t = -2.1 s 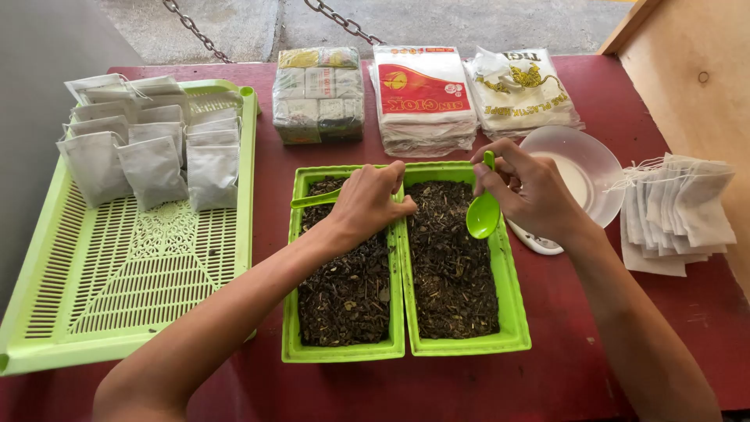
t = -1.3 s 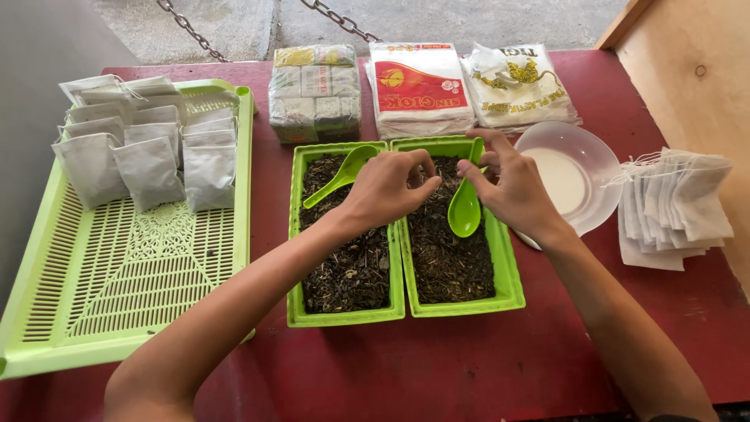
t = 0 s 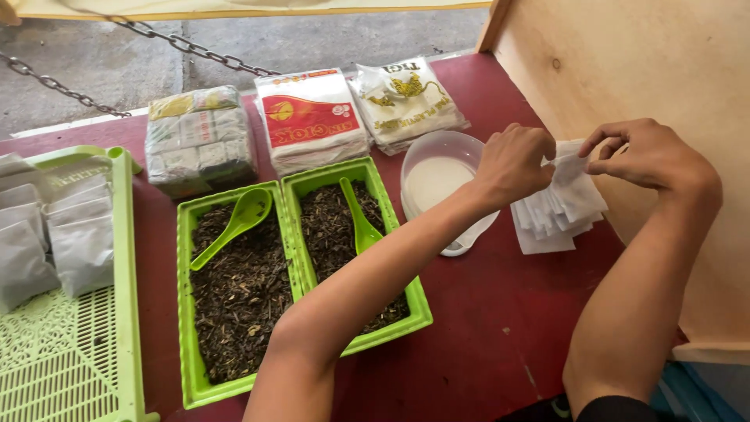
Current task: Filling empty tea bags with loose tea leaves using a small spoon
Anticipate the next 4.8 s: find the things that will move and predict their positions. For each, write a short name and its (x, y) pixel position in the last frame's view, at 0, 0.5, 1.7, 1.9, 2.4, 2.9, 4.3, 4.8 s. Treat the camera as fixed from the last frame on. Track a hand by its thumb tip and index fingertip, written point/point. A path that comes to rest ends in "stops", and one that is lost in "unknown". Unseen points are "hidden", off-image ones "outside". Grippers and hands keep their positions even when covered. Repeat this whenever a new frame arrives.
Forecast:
white drawstring tea bag: (571, 170) (569, 171) (474, 161) (463, 158) (454, 167) (432, 174) (424, 185) (443, 188)
left hand: (545, 167)/(548, 164) (547, 158)/(548, 160) (479, 164)/(469, 162) (452, 178)/(436, 144) (434, 188)/(422, 158) (418, 182)/(421, 171) (430, 188)/(419, 185) (420, 181)/(421, 180)
right hand: (590, 173)/(583, 162) (564, 164)/(572, 155) (468, 183)/(466, 172) (451, 182)/(453, 169) (450, 188)/(467, 189) (439, 213)/(457, 170) (450, 207)/(455, 198) (461, 196)/(459, 190)

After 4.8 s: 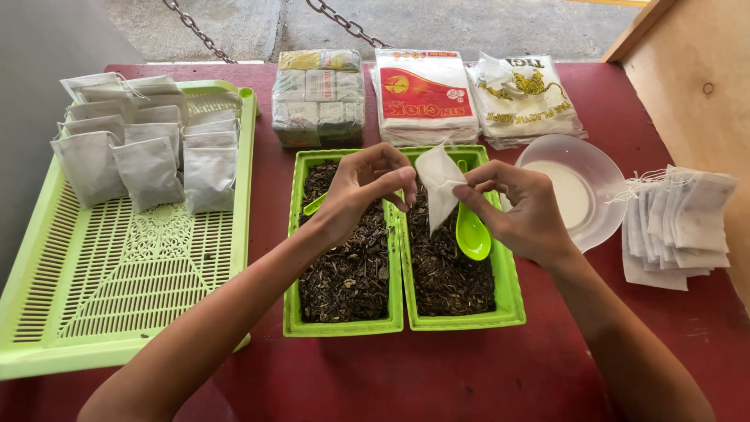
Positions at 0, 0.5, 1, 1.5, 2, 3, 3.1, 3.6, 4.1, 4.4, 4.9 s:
green plastic spoon: (471, 226) (471, 226) (471, 226) (471, 226) (471, 226) (471, 226) (471, 226) (471, 226) (512, 227) (517, 200) (472, 192)
white drawstring tea bag: (439, 183) (426, 188) (430, 189) (445, 198) (448, 182) (429, 156) (428, 159) (415, 166) (421, 162) (420, 182) (422, 192)
left hand: (416, 175)/(417, 174) (422, 179)/(416, 170) (418, 174)/(433, 156) (432, 199)/(434, 172) (417, 176)/(425, 162) (410, 155)/(413, 156) (409, 153)/(411, 154) (398, 152)/(400, 141) (411, 161)/(409, 147) (408, 174)/(411, 165) (407, 185)/(415, 177)
right hand: (457, 191)/(455, 185) (437, 214)/(447, 202) (455, 200)/(454, 160) (464, 194)/(473, 193) (483, 173)/(478, 166) (463, 191)/(463, 189) (459, 200)/(457, 199) (456, 196)/(475, 175) (480, 177)/(477, 165) (502, 154)/(498, 141) (483, 165)/(489, 167)

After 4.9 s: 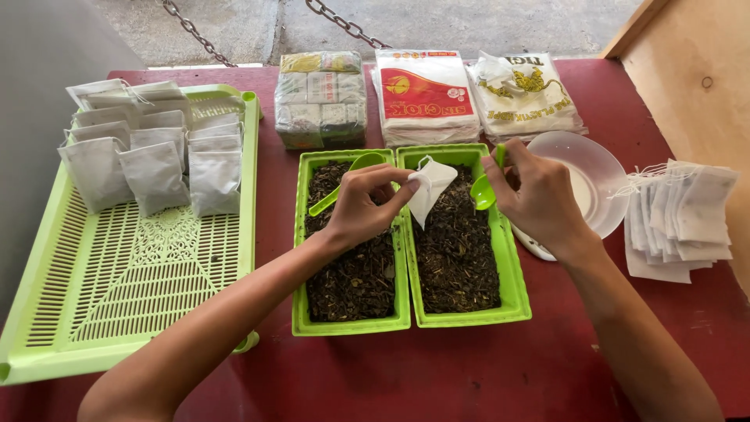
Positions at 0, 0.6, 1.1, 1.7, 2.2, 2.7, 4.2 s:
green plastic spoon: (485, 186) (483, 180) (493, 171) (540, 129) (500, 146) stops
white drawstring tea bag: (429, 189) (427, 182) (429, 185) (437, 193) (436, 201) (440, 209) (437, 195)
left hand: (414, 182)/(421, 174) (409, 183)/(419, 169) (416, 186)/(421, 178) (428, 193)/(427, 185) (426, 199)/(428, 194) (430, 205)/(429, 199) (434, 180)/(430, 164)
right hand: (488, 161)/(495, 163) (506, 154)/(506, 161) (519, 142)/(519, 156) (577, 82)/(568, 100) (537, 106)/(531, 121) (530, 117)/(526, 134) (517, 117)/(513, 132)

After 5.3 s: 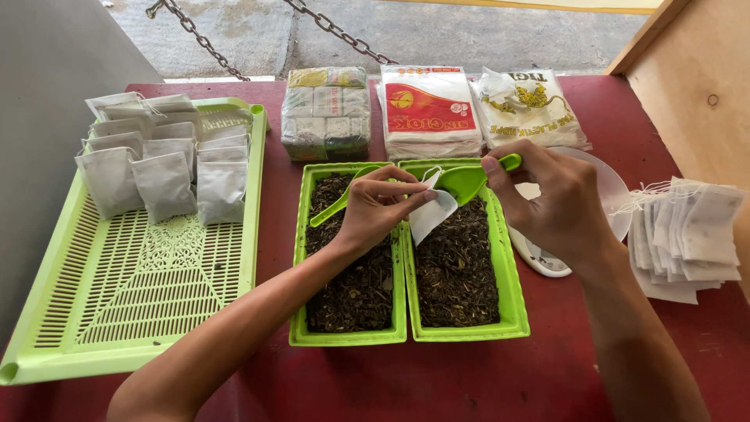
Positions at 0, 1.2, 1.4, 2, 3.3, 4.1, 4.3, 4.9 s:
green plastic spoon: (469, 179) (465, 183) (463, 181) (483, 292) (476, 184) (490, 223) (491, 220) (486, 198)
white drawstring tea bag: (430, 212) (428, 209) (427, 209) (421, 181) (414, 176) (425, 182) stops
left hand: (431, 196)/(427, 181) (429, 193)/(429, 188) (428, 191)/(429, 189) (406, 169)/(405, 167) (402, 167)/(396, 164) (412, 175)/(408, 165) (413, 180)/(412, 165) (416, 182)/(414, 175)
right hand: (492, 158)/(489, 165) (480, 185)/(475, 172) (476, 191)/(472, 175) (463, 270)/(482, 277) (481, 193)/(475, 177) (486, 206)/(497, 210) (491, 201)/(497, 206) (499, 174)/(505, 186)

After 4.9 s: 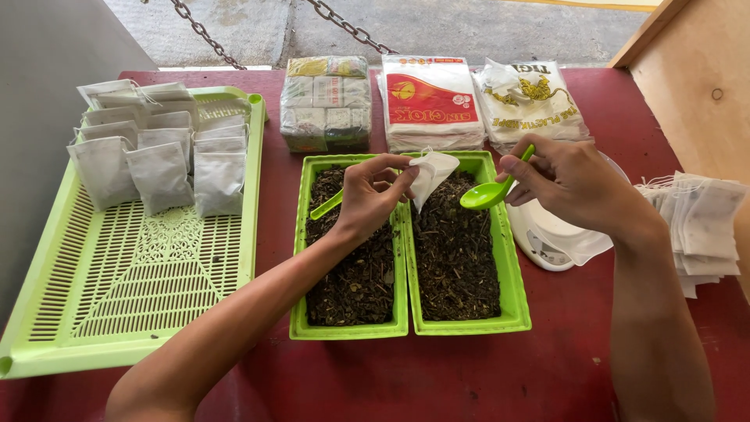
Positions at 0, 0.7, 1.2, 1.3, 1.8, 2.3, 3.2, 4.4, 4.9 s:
green plastic spoon: (491, 191) (478, 207) (483, 204) (482, 197) (476, 223) (478, 207) (501, 145) (500, 194) (467, 220)
right hand: (504, 166)/(510, 179) (486, 192)/(492, 195) (496, 201)/(495, 194) (499, 208)/(492, 196) (475, 221)/(486, 218) (495, 195)/(491, 197) (552, 135)/(543, 131) (516, 203)/(513, 188) (470, 230)/(478, 220)

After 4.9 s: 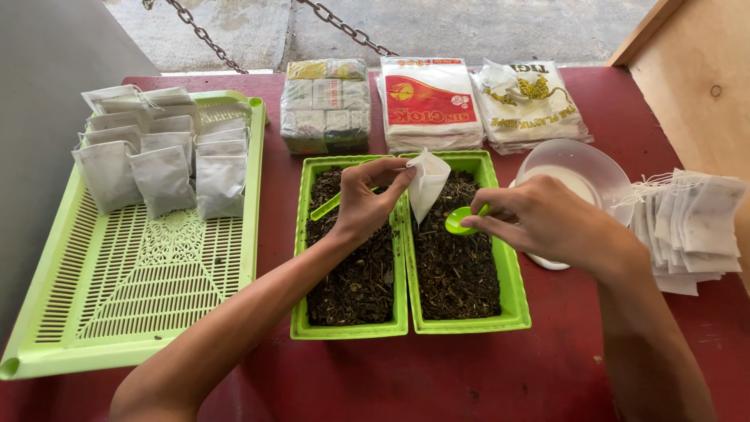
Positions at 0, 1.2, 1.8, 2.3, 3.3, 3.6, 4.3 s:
green plastic spoon: (464, 220) (465, 210) (505, 166) (491, 159) (449, 181) (439, 174) (446, 188)
left hand: (415, 174)/(414, 164) (415, 175)/(414, 163) (420, 176)/(420, 168) (428, 181)/(427, 178) (432, 187)/(429, 178) (429, 184)/(428, 174) (427, 185)/(427, 181)
right hand: (466, 230)/(475, 220) (480, 223)/(479, 220) (551, 150)/(543, 145) (536, 142)/(532, 137) (452, 205)/(448, 187) (455, 199)/(444, 184) (442, 211)/(442, 188)

